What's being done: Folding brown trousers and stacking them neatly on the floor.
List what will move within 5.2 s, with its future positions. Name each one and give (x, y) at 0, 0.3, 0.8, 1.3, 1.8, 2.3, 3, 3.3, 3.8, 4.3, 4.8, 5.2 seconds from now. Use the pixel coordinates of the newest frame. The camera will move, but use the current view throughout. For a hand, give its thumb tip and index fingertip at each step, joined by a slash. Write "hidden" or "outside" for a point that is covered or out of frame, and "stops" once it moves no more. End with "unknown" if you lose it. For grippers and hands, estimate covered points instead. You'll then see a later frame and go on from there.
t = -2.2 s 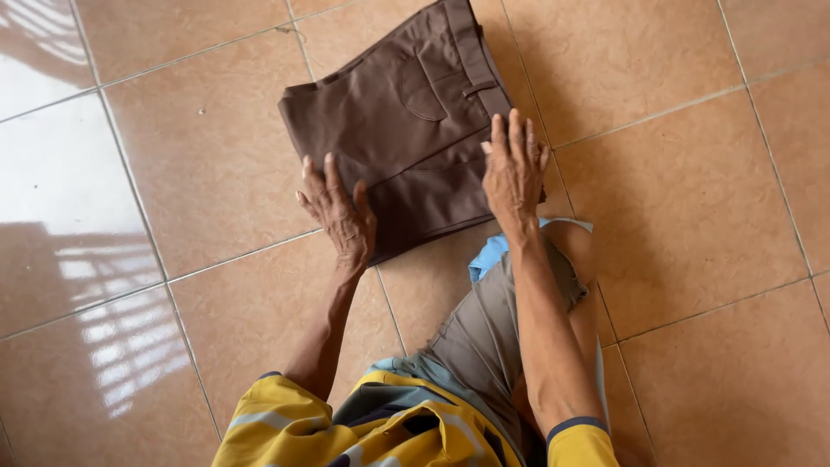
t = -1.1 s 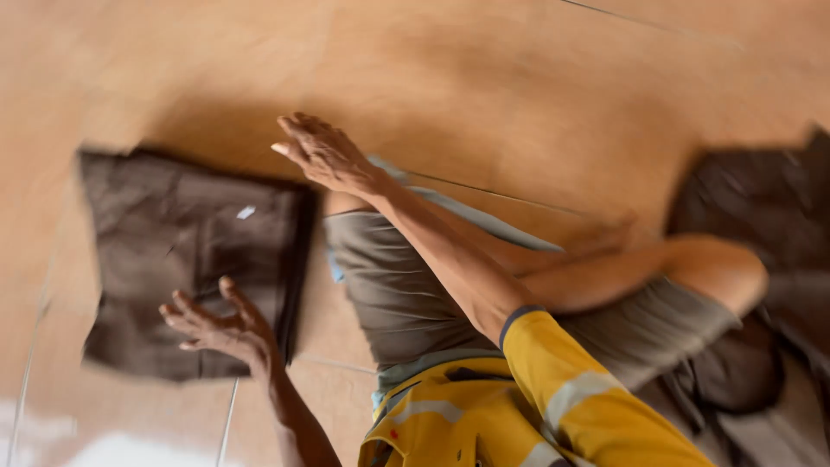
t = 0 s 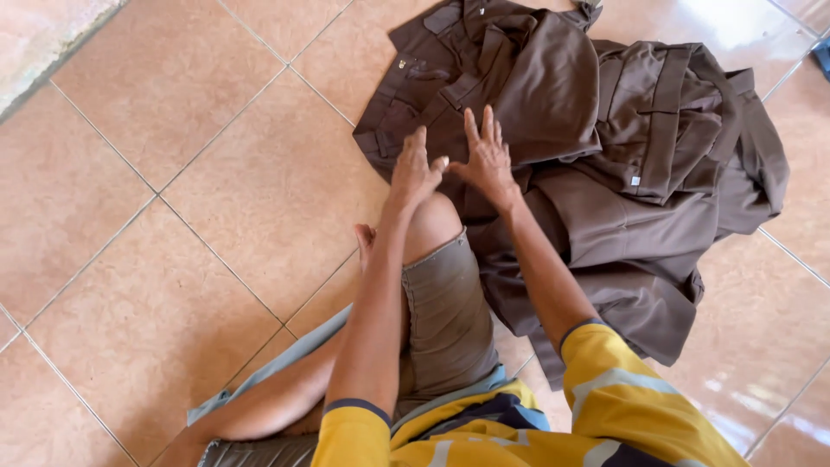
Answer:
brown trousers: (493, 88) (490, 92) (482, 105) (441, 119) (390, 137) (150, 311) (244, 271) (170, 310) (262, 272) (273, 268) (254, 295) (260, 294)
left hand: (445, 160)/(423, 124) (435, 159)/(411, 141) (416, 157)/(411, 145) (362, 201)/(342, 184) (299, 214)/(273, 193) (71, 387)/(57, 371) (280, 312)/(252, 309) (159, 352)/(138, 341) (353, 340)/(321, 303) (272, 292)/(241, 282) (226, 305)/(211, 312) (274, 288)/(258, 282)
right hand: (448, 171)/(467, 110) (454, 166)/(466, 152) (419, 193)/(425, 168) (430, 187)/(438, 123) (395, 139)/(376, 129) (214, 365)/(186, 357) (251, 304)/(269, 289) (185, 341)/(175, 324) (338, 231)/(338, 220) (306, 319)/(277, 292) (309, 323)/(341, 298) (296, 286)/(307, 278)

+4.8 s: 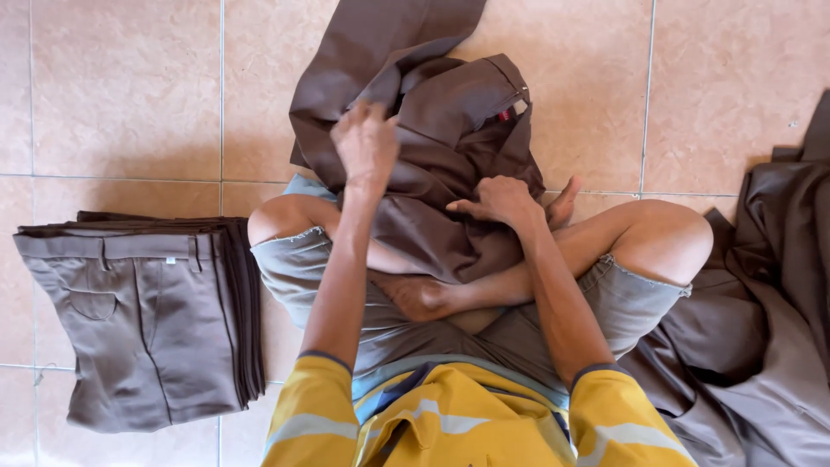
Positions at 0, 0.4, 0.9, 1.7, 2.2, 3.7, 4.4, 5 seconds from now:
brown trousers: (421, 136) (421, 140) (408, 152) (407, 164) (408, 163) (397, 140) (422, 140) (422, 144)
left hand: (397, 122)/(382, 115) (443, 148)/(438, 130) (437, 213)/(442, 206) (493, 243)/(488, 186) (334, 150)/(340, 155) (366, 104)/(367, 89) (431, 150)/(431, 144) (360, 134)/(362, 138)
right hand: (451, 207)/(487, 212) (491, 172)/(493, 172) (460, 186)/(484, 147) (487, 226)/(478, 223) (516, 190)/(522, 171) (466, 198)/(504, 163) (414, 313)/(399, 273) (583, 170)/(571, 166)

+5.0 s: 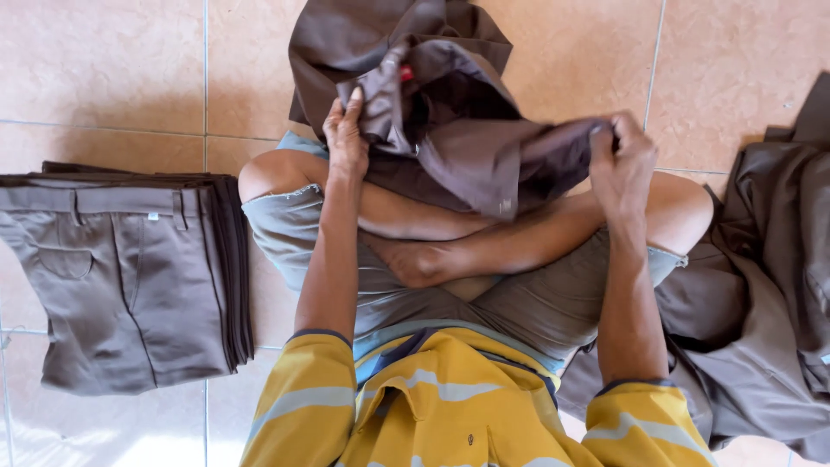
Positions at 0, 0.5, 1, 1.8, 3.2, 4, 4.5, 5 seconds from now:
brown trousers: (428, 104) (424, 102) (416, 96) (426, 115) (464, 115) (423, 80) (429, 86) outside
left hand: (361, 90)/(362, 96) (355, 102)/(357, 108) (360, 57)/(360, 67) (477, 176)/(481, 163) (488, 83)/(477, 71) (476, 83)/(466, 59) (586, 154)/(611, 138) outside
right hand: (593, 137)/(581, 132) (530, 174)/(536, 124) (566, 144)/(541, 171) (543, 157)/(568, 142) (581, 186)/(584, 164) (496, 148)/(497, 128) (361, 147)/(374, 90) (633, 88)/(646, 54)

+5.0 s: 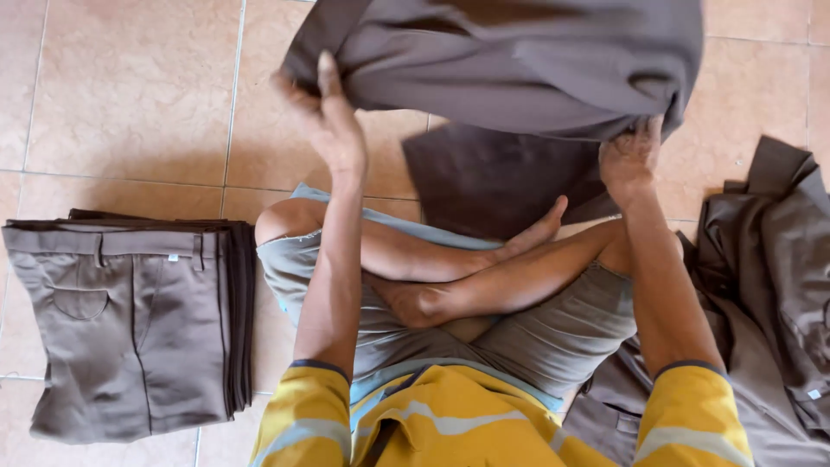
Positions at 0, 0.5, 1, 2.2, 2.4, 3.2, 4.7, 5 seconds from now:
brown trousers: (519, 71) (468, 102) (501, 109) (464, 107) (461, 121) (454, 121) (414, 147) (407, 153)
left hand: (322, 59)/(304, 53) (272, 140)/(247, 148) (312, 109)/(278, 112) (218, 103)/(188, 107) (239, 133)/(211, 137) (238, 156)/(219, 166) (265, 106)/(262, 103) (253, 153)/(251, 153)
right hand: (608, 146)/(616, 120) (539, 190)/(526, 168) (455, 190)/(454, 165) (513, 151)/(509, 151) (477, 193)/(471, 184) (496, 154)/(490, 147) (473, 194)/(466, 179) (461, 221)/(458, 211)

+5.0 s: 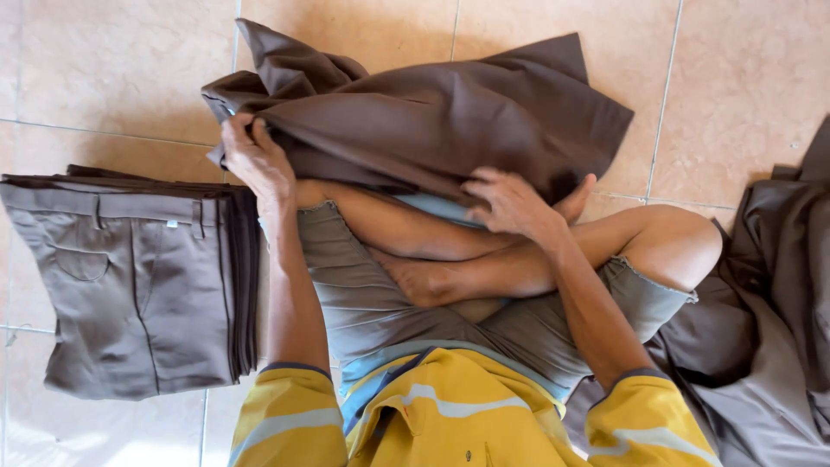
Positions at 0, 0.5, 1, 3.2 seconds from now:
brown trousers: (421, 123) (415, 131) (419, 129) (405, 91)
left hand: (254, 118)/(252, 118) (241, 136)/(240, 138) (241, 144)/(241, 147) (341, 121)/(347, 105)
right hand: (476, 200)/(473, 189) (528, 181)/(535, 165) (568, 180)/(521, 169) (525, 160)/(522, 148)

